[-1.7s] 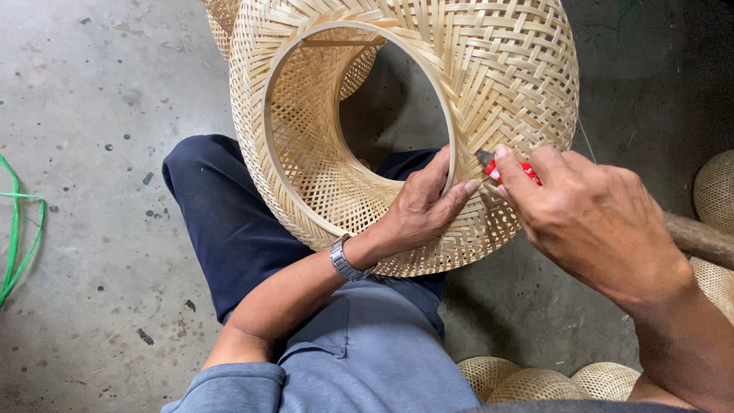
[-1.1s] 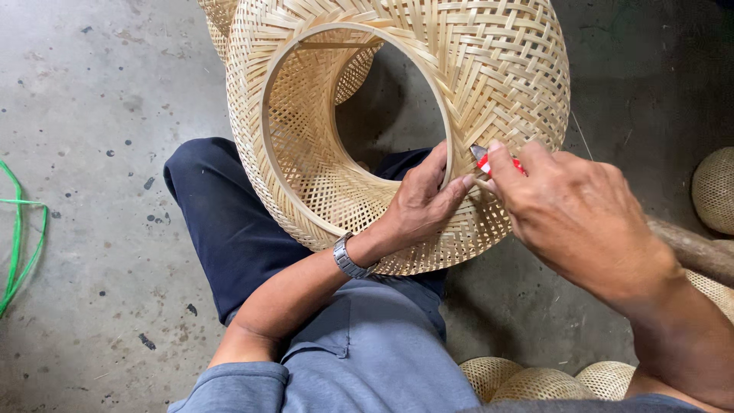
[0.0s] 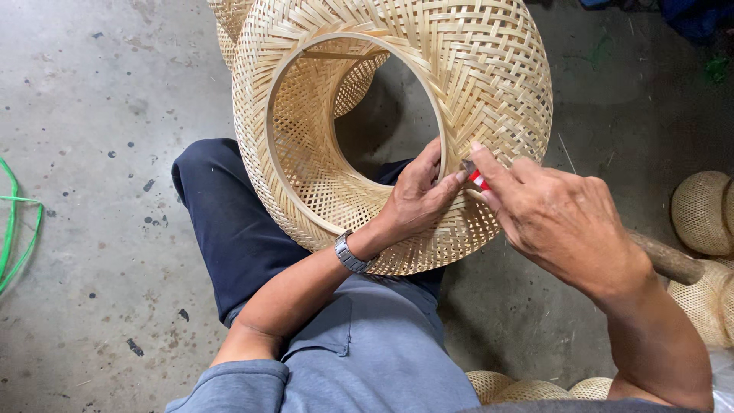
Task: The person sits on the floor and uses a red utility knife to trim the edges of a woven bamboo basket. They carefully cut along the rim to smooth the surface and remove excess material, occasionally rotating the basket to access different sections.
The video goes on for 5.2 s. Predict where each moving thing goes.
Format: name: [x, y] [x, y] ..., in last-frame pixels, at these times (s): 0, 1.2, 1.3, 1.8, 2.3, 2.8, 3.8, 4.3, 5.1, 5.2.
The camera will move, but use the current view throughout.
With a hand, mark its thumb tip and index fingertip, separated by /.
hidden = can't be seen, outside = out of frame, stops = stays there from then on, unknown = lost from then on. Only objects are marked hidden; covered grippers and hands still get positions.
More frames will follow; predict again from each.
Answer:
woven bamboo basket: [392, 118] [394, 115] [395, 114] [394, 114] [396, 104] [404, 109] stops
red knife with wooden handle: [484, 182] [508, 143] [499, 154] [509, 155] [503, 170] [496, 176] [478, 171] [471, 170] stops
left hand: [463, 174]/[467, 136] [468, 178]/[472, 142] [471, 179]/[474, 145] [465, 168]/[474, 142] [442, 171]/[458, 153] [442, 181]/[450, 174] [438, 173]/[450, 176] [439, 171]/[442, 179] [434, 172]/[445, 177] [434, 171]/[438, 183]
right hand: [481, 202]/[477, 149] [504, 150]/[537, 163] [505, 167]/[537, 177] [507, 168]/[517, 146] [502, 185]/[500, 154] [484, 194]/[481, 160] [479, 191]/[467, 168] [472, 187]/[466, 168] stops

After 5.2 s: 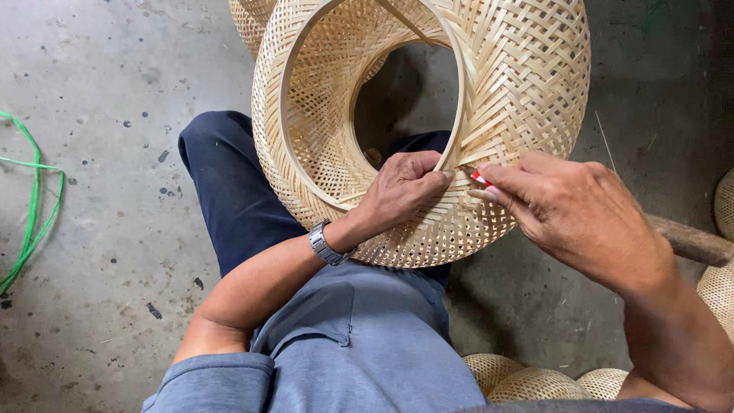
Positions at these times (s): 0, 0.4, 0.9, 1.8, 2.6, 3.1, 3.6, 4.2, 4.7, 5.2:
red knife with wooden handle: [484, 179] [498, 192] [491, 184] [485, 181] [486, 185] [523, 179] [497, 194] [502, 190] [498, 189] [485, 189]
left hand: [448, 174]/[452, 186] [447, 176]/[454, 184] [450, 182]/[455, 187] [451, 182]/[463, 181] [448, 190]/[469, 174] [451, 191]/[469, 167] [450, 195]/[472, 171] [452, 193]/[473, 169] [451, 196]/[473, 170] [455, 192]/[475, 169]
right hand: [487, 199]/[481, 176] [489, 221]/[492, 174] [471, 198]/[465, 171] [470, 196]/[465, 171] [471, 200]/[460, 173] [515, 190]/[523, 170] [507, 209]/[523, 205] [510, 204]/[530, 196] [507, 201]/[528, 193] [508, 199]/[520, 195]

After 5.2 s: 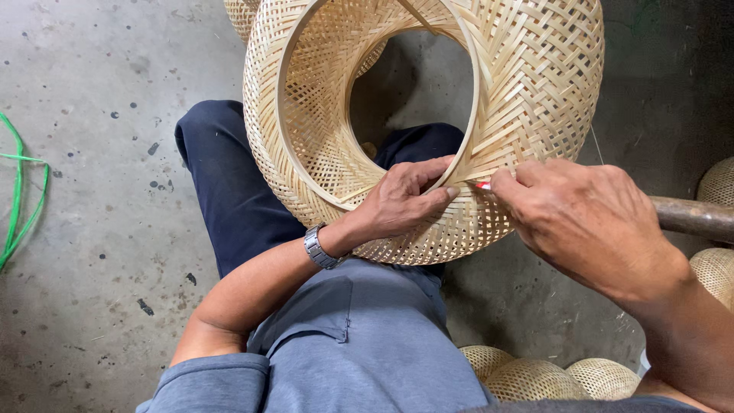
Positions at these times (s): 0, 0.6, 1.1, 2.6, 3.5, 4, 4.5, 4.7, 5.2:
woven bamboo basket: [423, 91] [422, 90] [432, 100] [421, 110] [430, 100] stops
red knife with wooden handle: [487, 186] [493, 217] [545, 191] [574, 207] [533, 223] [532, 219] [537, 215] [528, 219] [516, 221]
left hand: [457, 189]/[477, 164] [448, 178]/[464, 159] [461, 183]/[473, 149] [471, 178]/[495, 153] [475, 227]/[498, 208] [475, 229]/[496, 212] stops
right hand: [510, 196]/[523, 192] [487, 233]/[471, 171] [515, 211]/[533, 152] [530, 195]/[560, 156] [512, 219]/[510, 194] [511, 225]/[514, 204] [515, 225]/[508, 207] [512, 227]/[506, 212] [502, 235]/[504, 213]

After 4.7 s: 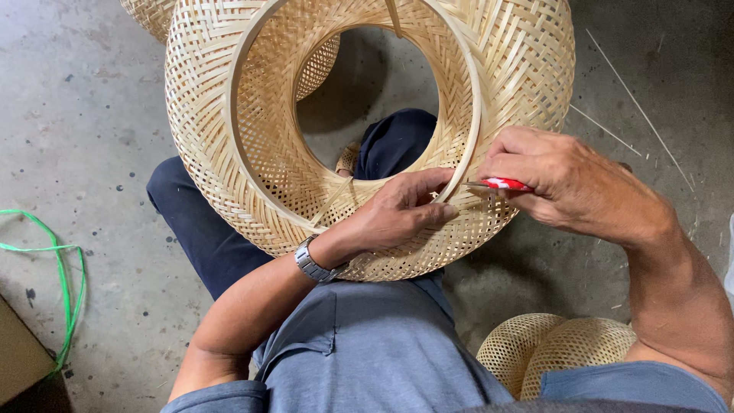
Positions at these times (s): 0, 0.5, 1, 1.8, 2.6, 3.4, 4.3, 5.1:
woven bamboo basket: [369, 94] [369, 95] [368, 95] [366, 97] [365, 99] [368, 95] [354, 98] [369, 110]
red knife with wooden handle: [507, 185] [494, 191] [488, 186] [488, 181] [487, 180] [489, 179] [510, 211] [543, 171]
left hand: [455, 213]/[474, 189] [454, 211]/[475, 189] [455, 208]/[472, 190] [454, 211]/[472, 188] [455, 213]/[471, 182] [455, 212]/[473, 191] [447, 203]/[467, 163] [462, 149]/[443, 149]
right hand: [494, 197]/[482, 184] [485, 209]/[478, 187] [480, 200]/[477, 176] [482, 192]/[494, 173] [478, 192]/[495, 171] [480, 192]/[488, 174] [473, 210]/[482, 157] [523, 166]/[537, 114]

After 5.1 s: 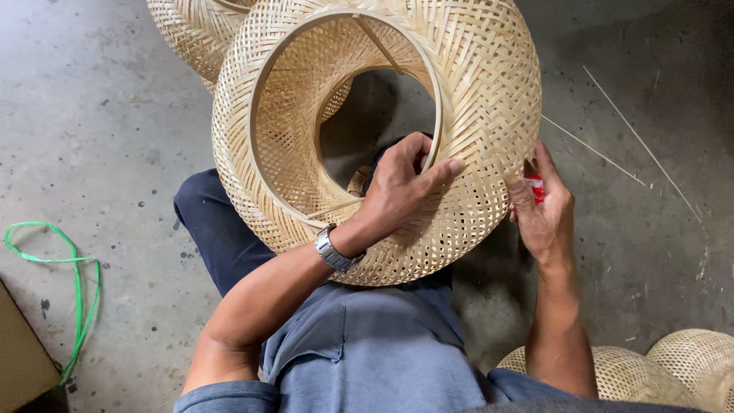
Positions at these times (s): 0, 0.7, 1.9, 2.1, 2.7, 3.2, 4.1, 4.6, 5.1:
woven bamboo basket: [376, 126] [363, 91] [348, 92] [356, 92] [377, 88] [405, 85] [372, 71] [369, 68] [392, 85]
red knife with wooden handle: [534, 188] [526, 196] [427, 148] [421, 159] [485, 158] [472, 185] [542, 158] [555, 155] [514, 165]
left hand: [459, 163]/[442, 163] [443, 165]/[451, 158] [432, 171]/[434, 165] [441, 178]/[438, 163] [350, 125]/[357, 85] [442, 93]/[419, 35] [459, 138]/[410, 65] [453, 138]/[404, 71] [453, 145]/[429, 72]
right hand: [513, 181]/[530, 138] [496, 192]/[528, 141] [396, 168]/[412, 94] [392, 156]/[414, 115] [468, 144]/[482, 126] [468, 166]/[482, 163] [491, 147]/[541, 92] [498, 153]/[539, 95] [495, 183]/[475, 128]

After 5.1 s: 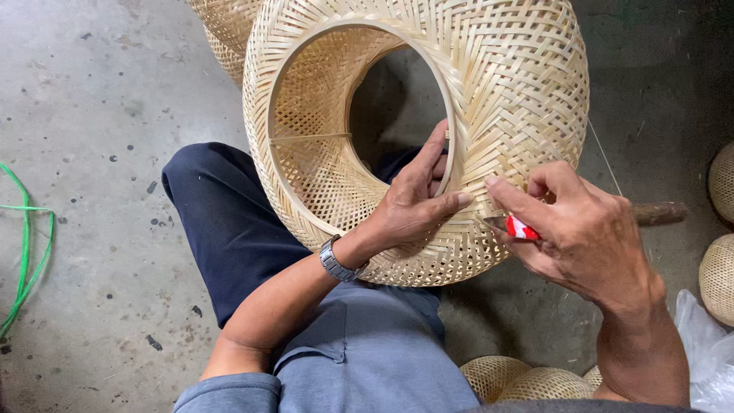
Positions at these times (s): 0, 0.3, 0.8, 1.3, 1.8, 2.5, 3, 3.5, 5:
red knife with wooden handle: [523, 228] [510, 228] [506, 227] [497, 226] [550, 192] [531, 197] [512, 196] [565, 191] [511, 205]
left hand: [467, 197]/[453, 117] [467, 195]/[452, 116] [458, 184]/[450, 117] [462, 182]/[445, 116] [465, 185]/[446, 117] [462, 185]/[446, 118] [457, 177]/[437, 113] [459, 182]/[440, 117] [459, 200]/[445, 124]
right hand: [500, 240]/[493, 186] [500, 237]/[484, 180] [496, 232]/[482, 181] [492, 237]/[484, 185] [539, 208]/[541, 159] [520, 215]/[518, 185] [512, 205]/[513, 176] [517, 214]/[518, 166] [507, 223]/[505, 184]

